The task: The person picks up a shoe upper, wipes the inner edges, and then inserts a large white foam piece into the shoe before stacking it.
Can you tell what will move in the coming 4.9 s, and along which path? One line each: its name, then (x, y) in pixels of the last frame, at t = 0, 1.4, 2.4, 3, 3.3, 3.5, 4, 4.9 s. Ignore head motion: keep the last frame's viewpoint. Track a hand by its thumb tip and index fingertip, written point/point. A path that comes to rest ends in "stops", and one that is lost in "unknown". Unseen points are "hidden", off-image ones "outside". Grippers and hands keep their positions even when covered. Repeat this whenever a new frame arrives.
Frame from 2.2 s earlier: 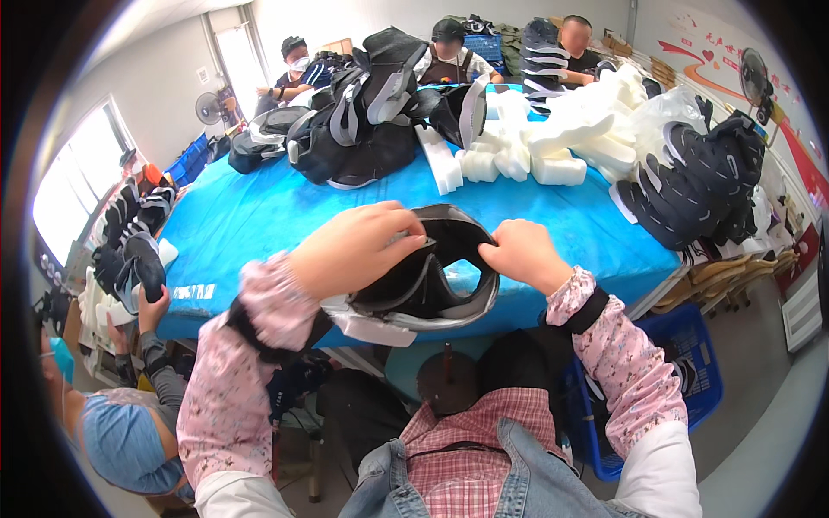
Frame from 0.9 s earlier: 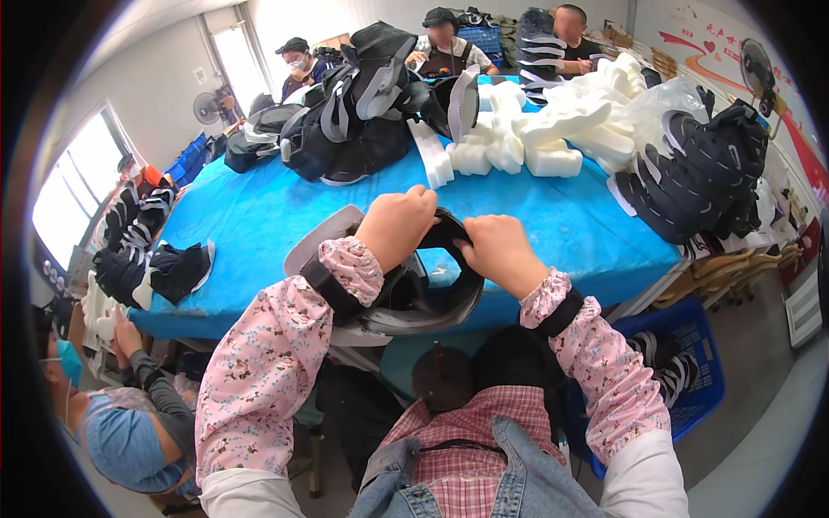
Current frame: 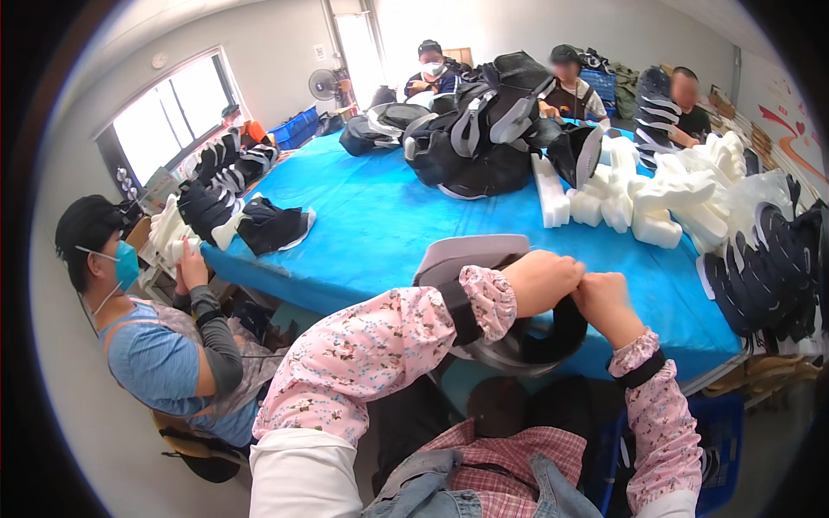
black shoe upper: (508, 317) (531, 272) (513, 287) (513, 295) (518, 284) (516, 290) (516, 285) (514, 292)
left hand: (560, 290)/(563, 280) (545, 258)/(536, 250) (524, 283)/(534, 279) (534, 288)/(528, 276) (516, 286)/(515, 270) (532, 283)/(534, 260) (532, 268)/(537, 259) (538, 246)/(536, 233)
right hand: (563, 286)/(577, 292) (584, 270)/(588, 276) (570, 280)/(577, 274) (566, 284)/(574, 276) (568, 275)/(581, 271) (561, 280)/(576, 274) (559, 281)/(574, 277) (553, 295)/(570, 302)

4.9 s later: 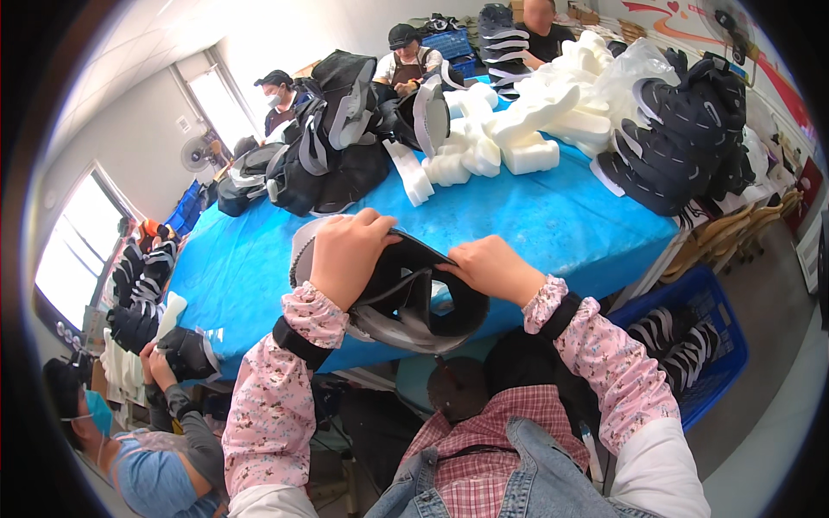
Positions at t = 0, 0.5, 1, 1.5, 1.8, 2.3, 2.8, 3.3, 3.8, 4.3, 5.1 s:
black shoe upper: (395, 287) (395, 301) (457, 235) (484, 246) (483, 249) (488, 243) (485, 248) (469, 321) (459, 408) (421, 387) (439, 378)
left hand: (393, 235)/(386, 225) (409, 271)/(413, 261) (425, 302)/(431, 271) (438, 303)/(443, 271) (441, 303)/(443, 272) (481, 311)/(474, 262) (474, 334)/(477, 293) (407, 335)/(382, 306) (434, 430)/(414, 390) (438, 424)/(432, 396) (414, 418)/(399, 400)
right hand: (439, 271)/(462, 269) (427, 288)/(444, 275) (453, 304)/(455, 332) (443, 321)/(449, 277) (449, 322)/(451, 271) (481, 310)/(479, 263) (487, 307)/(477, 266) (496, 370)/(485, 346) (488, 400)/(465, 382) (446, 424)/(437, 398) (438, 440)/(429, 427)

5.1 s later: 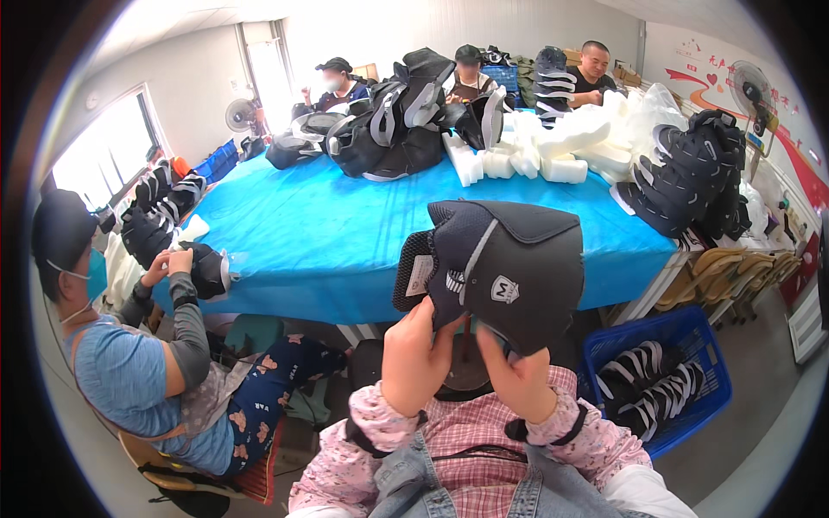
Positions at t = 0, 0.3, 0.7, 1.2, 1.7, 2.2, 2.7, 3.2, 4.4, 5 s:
black shoe upper: (499, 269) (493, 296) (530, 260) (479, 293) (460, 291) (452, 298) (473, 305) (457, 356) (475, 454) (476, 471)
left hand: (459, 320)/(453, 295) (457, 362)/(455, 327) (478, 352)/(474, 309) (473, 348)/(468, 314) (460, 322)/(465, 309) (422, 303)/(443, 299) (389, 296)/(431, 292) (367, 341)/(393, 366) (396, 438)/(411, 412) (398, 452)/(417, 423)
right hand: (488, 330)/(485, 310) (505, 361)/(492, 329) (523, 295)/(524, 275) (484, 364)/(475, 334) (473, 344)/(466, 327) (467, 346)/(463, 328) (460, 376)/(467, 358) (480, 405)/(478, 363) (444, 418)/(466, 399) (456, 486)/(459, 478)

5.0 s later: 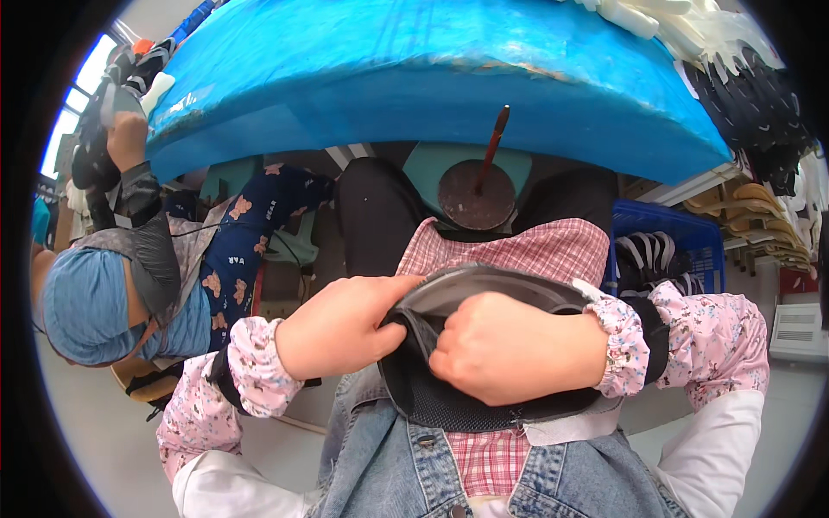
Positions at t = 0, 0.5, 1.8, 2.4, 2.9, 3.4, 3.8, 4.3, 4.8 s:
black shoe upper: (492, 356) (494, 343) (508, 347) (504, 302) (505, 147) (530, 128) (451, 141) (467, 160) (451, 139)
left hand: (392, 321)/(420, 278) (392, 325)/(423, 283) (432, 301)/(430, 284) (418, 222)/(394, 231) (433, 184)/(428, 175) (433, 257)/(430, 192) (460, 318)/(453, 238) (458, 288)/(454, 213) (417, 242)/(426, 182)
right hand: (465, 373)/(469, 362) (479, 279)/(508, 271) (477, 279)/(472, 260) (497, 204)/(471, 179) (470, 215)/(476, 168) (502, 296)/(505, 200) (487, 313)/(475, 261) (489, 290)/(487, 254) (468, 277)/(468, 244)

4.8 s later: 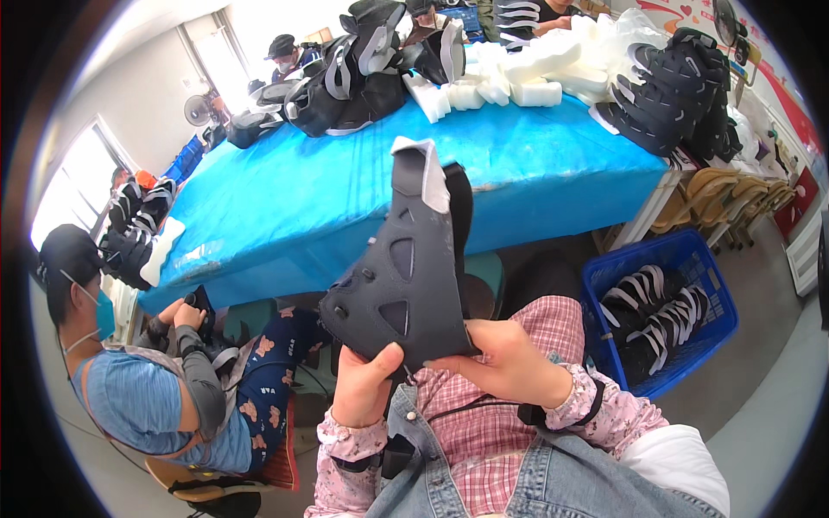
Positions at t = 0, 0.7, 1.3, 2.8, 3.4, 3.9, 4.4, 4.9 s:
black shoe upper: (404, 278) (400, 271) (445, 298) (474, 385) (479, 391) (484, 399) (471, 388) (476, 389)
left hand: (396, 352)/(398, 311) (410, 356)/(393, 310) (359, 320)/(373, 319) (428, 359)/(433, 335) (429, 373)/(433, 352) (438, 377)/(452, 351) (429, 379)/(436, 360) (439, 372)/(437, 352)
right hand: (439, 368)/(435, 346) (444, 346)/(439, 331) (457, 383)/(448, 368) (453, 364)/(455, 358) (461, 362)/(475, 356) (474, 391)/(478, 387) (459, 366)/(480, 353) (499, 397)/(501, 366)

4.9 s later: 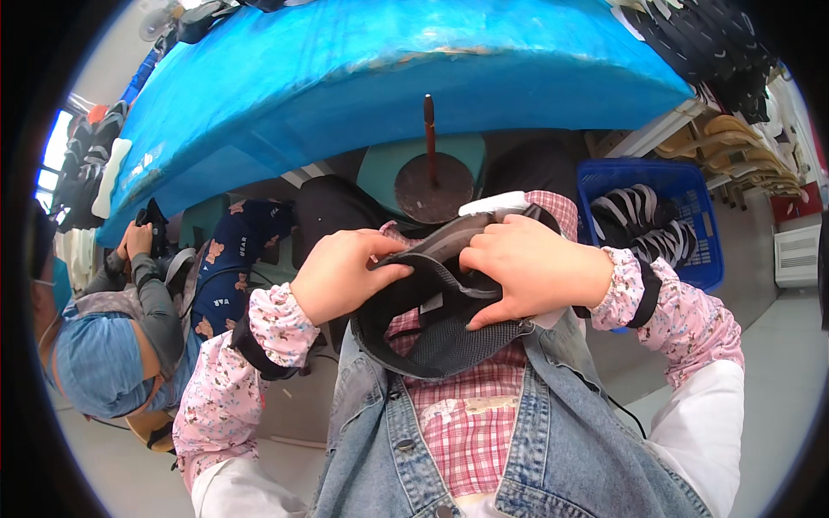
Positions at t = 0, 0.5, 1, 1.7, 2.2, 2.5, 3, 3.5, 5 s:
black shoe upper: (447, 298) (444, 296) (438, 289) (442, 293) (445, 291) (445, 287) (454, 278) (385, 84) (401, 36)
left hand: (402, 274)/(401, 248) (401, 268)/(413, 237) (406, 269)/(410, 239) (425, 285)/(411, 253) (439, 262)/(425, 242) (444, 259)/(445, 236) (435, 241)/(427, 236) (320, 71)/(339, 87) (427, 81)/(411, 49)
right hand: (474, 311)/(480, 272) (450, 264)/(443, 249) (447, 246)/(452, 235) (440, 244)/(457, 227) (469, 252)/(474, 238) (466, 240)/(480, 222) (503, 231)/(515, 211) (594, 104)/(595, 66) (428, 107)/(425, 50)

